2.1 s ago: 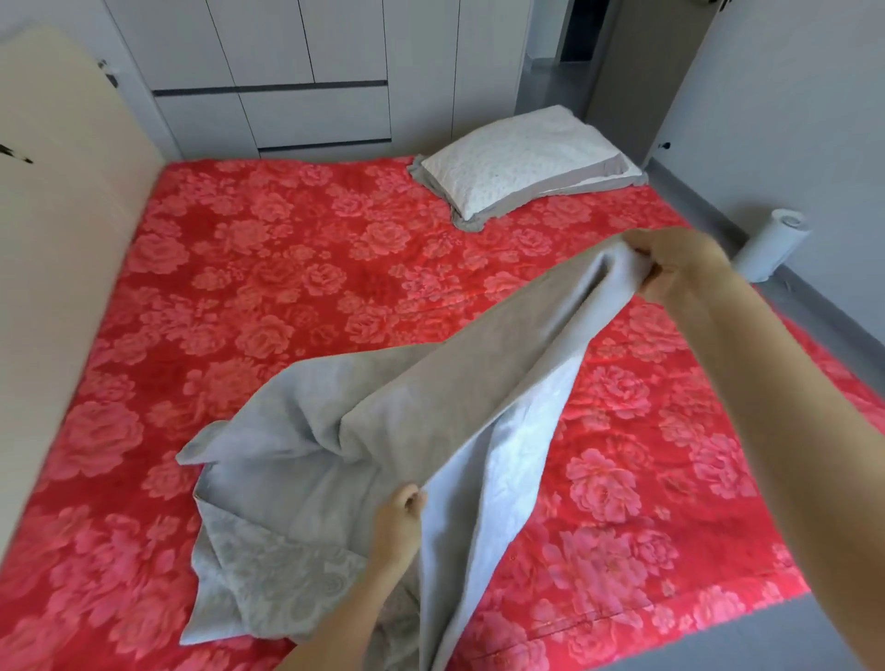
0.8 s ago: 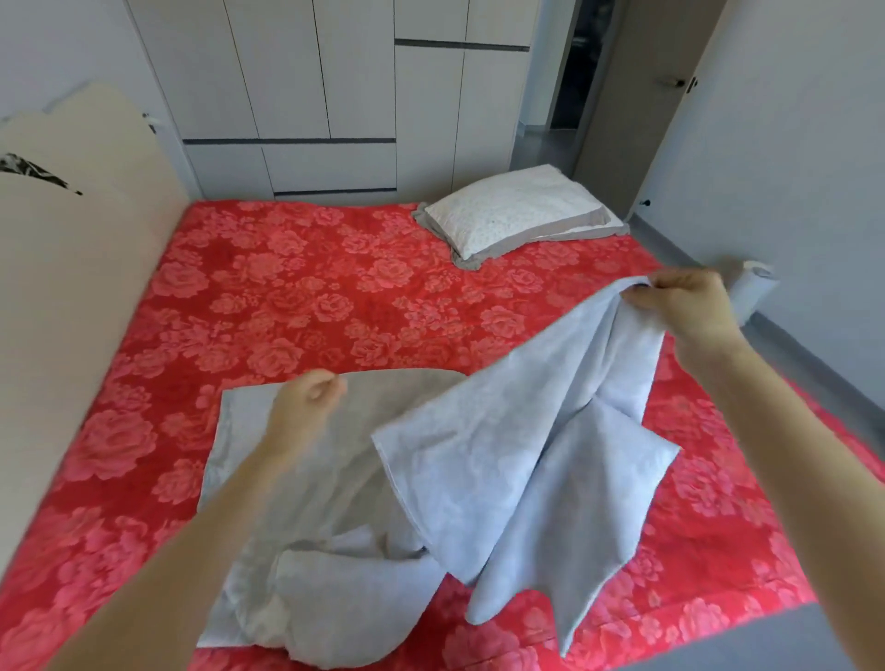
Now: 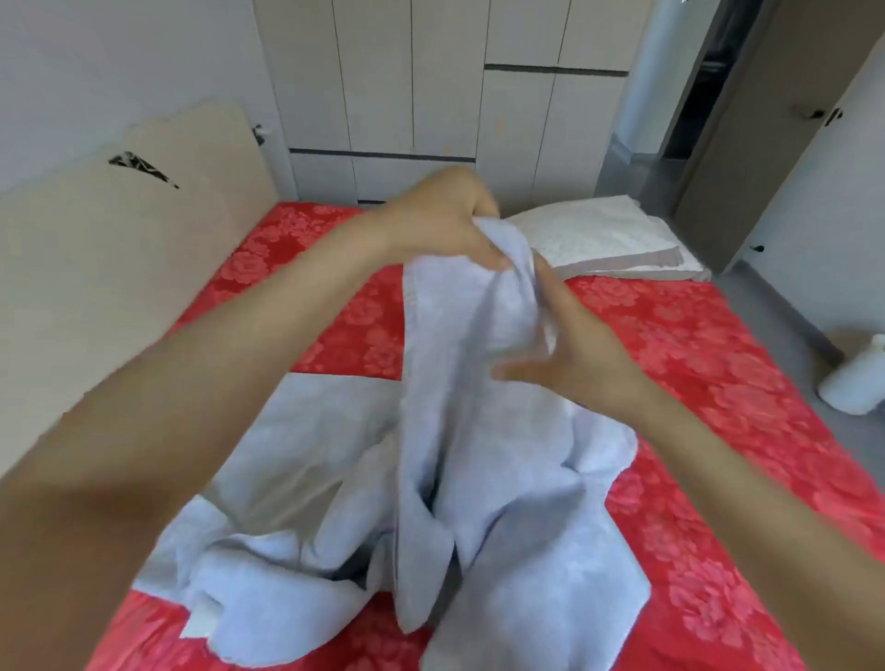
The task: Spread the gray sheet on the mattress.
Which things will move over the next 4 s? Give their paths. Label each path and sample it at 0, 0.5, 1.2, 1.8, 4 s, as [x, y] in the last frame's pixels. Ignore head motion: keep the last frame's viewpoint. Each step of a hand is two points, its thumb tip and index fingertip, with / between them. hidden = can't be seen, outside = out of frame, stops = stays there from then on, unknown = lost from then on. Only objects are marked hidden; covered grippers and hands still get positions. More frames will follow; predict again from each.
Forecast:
gray patterned bed sheet: [429, 470] [445, 473] [374, 431] [311, 431] [382, 362]
left hand: [505, 269]/[461, 254] [559, 342]/[458, 273] [237, 348]/[241, 356] [313, 306]/[288, 290] [297, 469]/[273, 478]
right hand: [494, 369]/[520, 259] [524, 67]/[571, 61] [554, 189]/[569, 197] [347, 281]/[361, 294] [414, 426]/[425, 415]

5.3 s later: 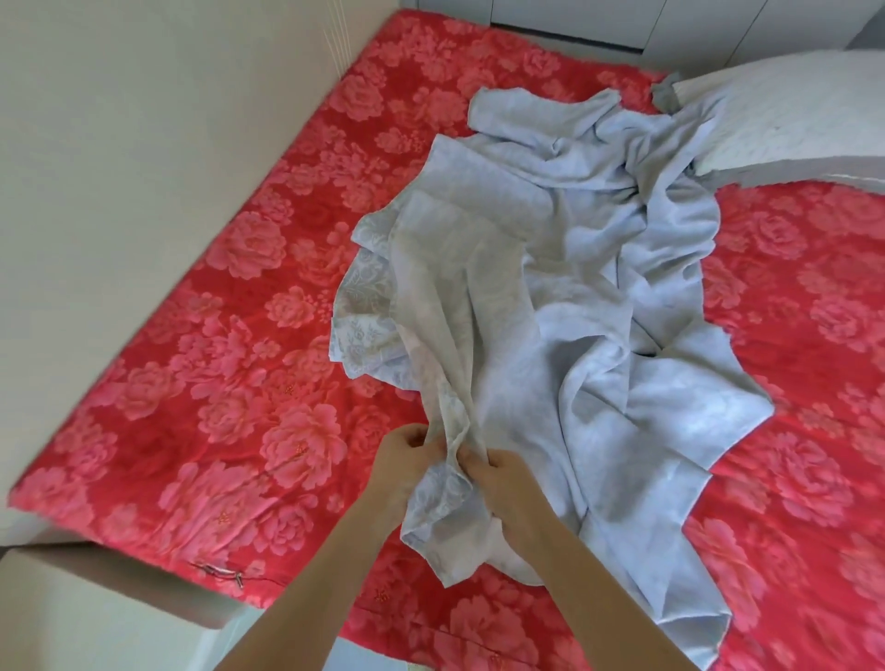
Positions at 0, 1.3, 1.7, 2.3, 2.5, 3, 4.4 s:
gray patterned bed sheet: [553, 332] outside outside outside outside outside [580, 323]
left hand: [448, 440]/[439, 457] outside [821, 347]/[783, 320] unknown

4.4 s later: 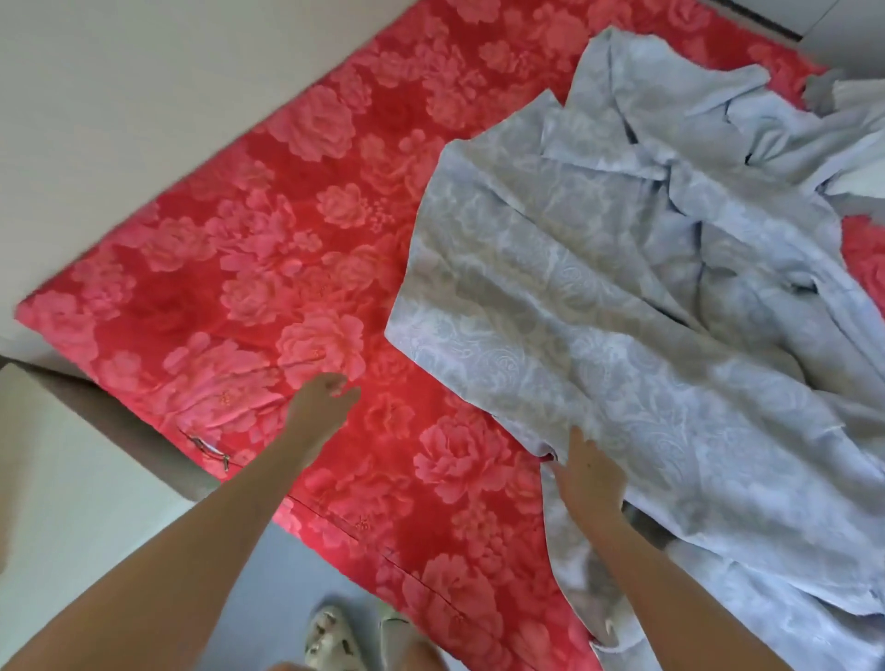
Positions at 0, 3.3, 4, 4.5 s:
gray patterned bed sheet: [664, 311] [218, 267] [272, 303] [256, 313]
left hand: [359, 388]/[348, 380] [27, 335]/[7, 331] [52, 360]/[18, 365] [116, 394]/[122, 379]
right hand: [547, 479]/[575, 448] [197, 68]/[197, 56] [252, 466]/[231, 429] [287, 380]/[282, 376]

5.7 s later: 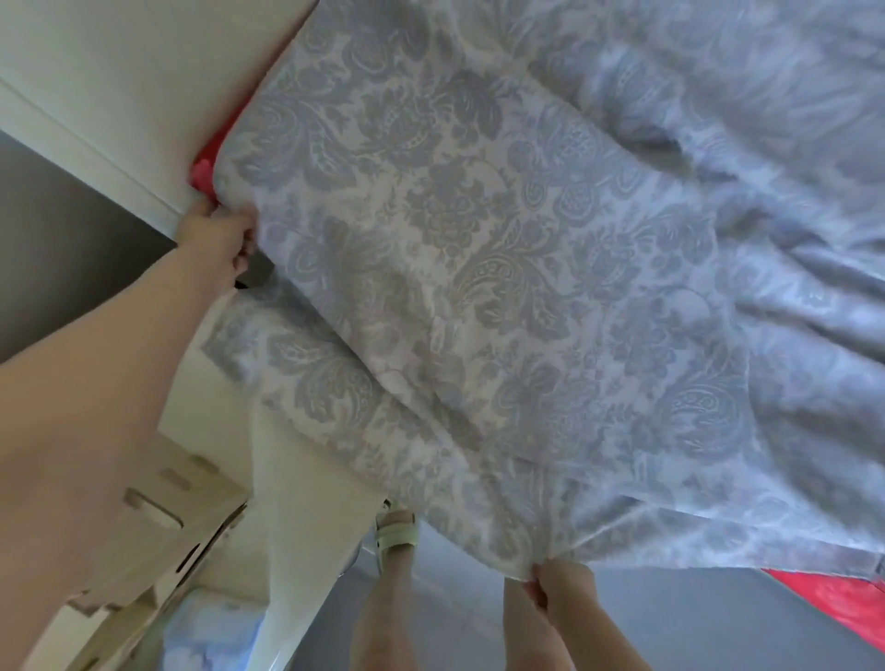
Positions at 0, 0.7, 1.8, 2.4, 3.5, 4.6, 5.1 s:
gray patterned bed sheet: [567, 277] [544, 257] [621, 225] [621, 225] [621, 225] [621, 225] outside
left hand: [253, 208]/[242, 200] [105, 152]/[122, 141] [321, 172]/[327, 119] outside outside outside outside
right hand: [531, 581]/[529, 579] [480, 393]/[532, 364] [592, 433]/[592, 408] outside outside outside outside

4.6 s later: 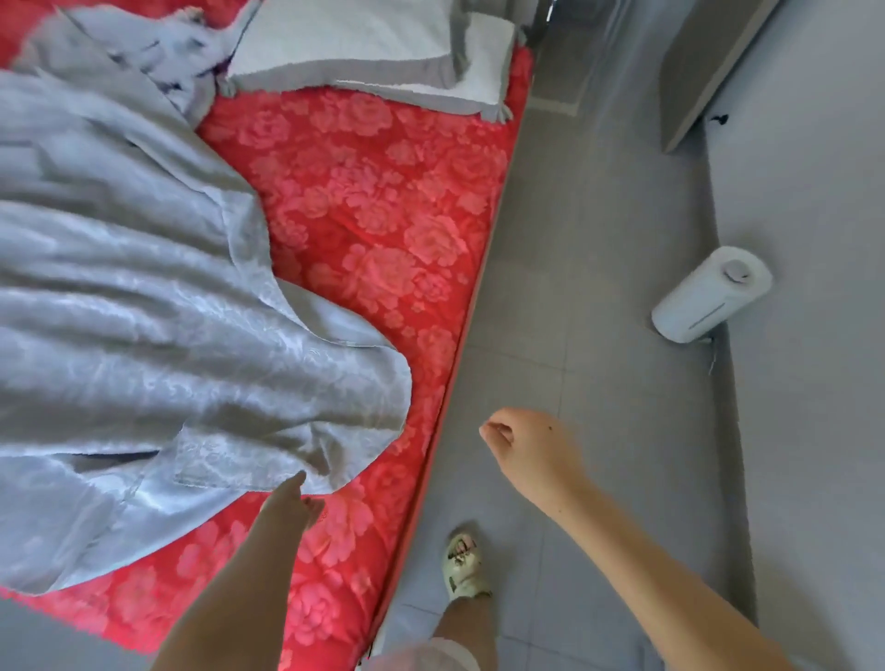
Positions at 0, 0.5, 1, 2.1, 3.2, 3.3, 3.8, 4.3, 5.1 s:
gray patterned bed sheet: [152, 304] [141, 324] [179, 312] [209, 367] [225, 292] [250, 309] [381, 293] [178, 318] [178, 318]
left hand: [314, 477]/[312, 485] [309, 461]/[315, 473] [269, 629]/[275, 626] [453, 663]/[477, 648] [464, 522]/[473, 517] [466, 531]/[474, 526] [522, 539]/[528, 546] [540, 491]/[530, 523] [453, 80]/[452, 87]
right hand: [485, 420]/[491, 434] [365, 349]/[367, 328] [381, 335]/[384, 333] [478, 466]/[484, 474] [354, 341]/[348, 349] [364, 336]/[370, 340] [507, 264]/[502, 267] [538, 303]/[528, 316] [503, 19]/[518, 12]

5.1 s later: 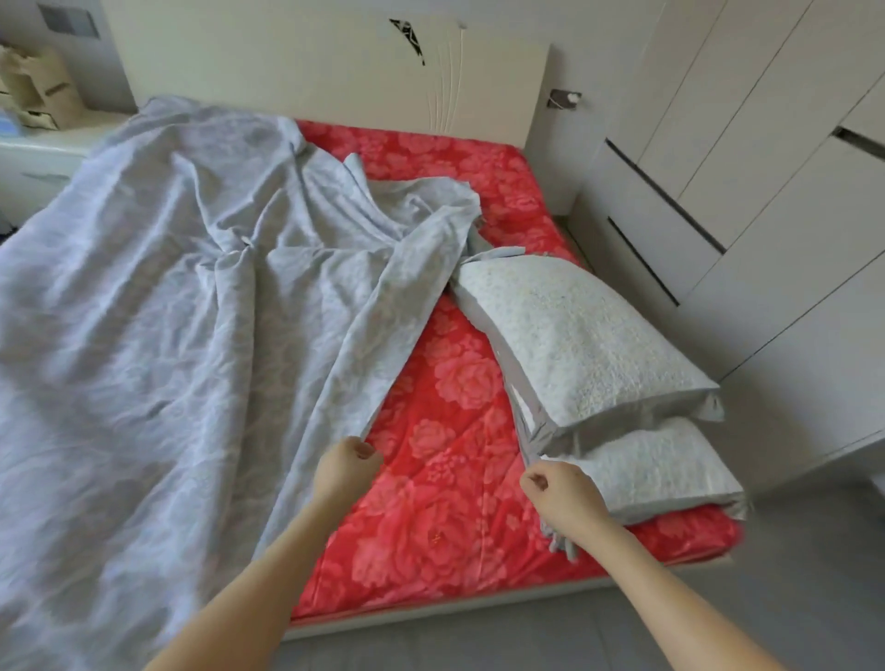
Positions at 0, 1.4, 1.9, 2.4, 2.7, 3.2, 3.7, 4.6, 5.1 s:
gray patterned bed sheet: [207, 318] [303, 304] [310, 318] [345, 348] [364, 400] [130, 383] stops
left hand: [378, 453]/[376, 457] [467, 342]/[452, 350] [573, 355]/[549, 372] [637, 487]/[642, 510] [663, 623]/[690, 637] [782, 377]/[769, 382] [809, 268]/[816, 279] [587, 195]/[581, 201] [512, 218]/[502, 222]
right hand: [525, 477]/[528, 495] [507, 345]/[511, 357] [566, 295]/[568, 297] [740, 408]/[752, 410] [757, 518]/[746, 518] outside outside [650, 152]/[650, 158] [559, 165]/[560, 170]

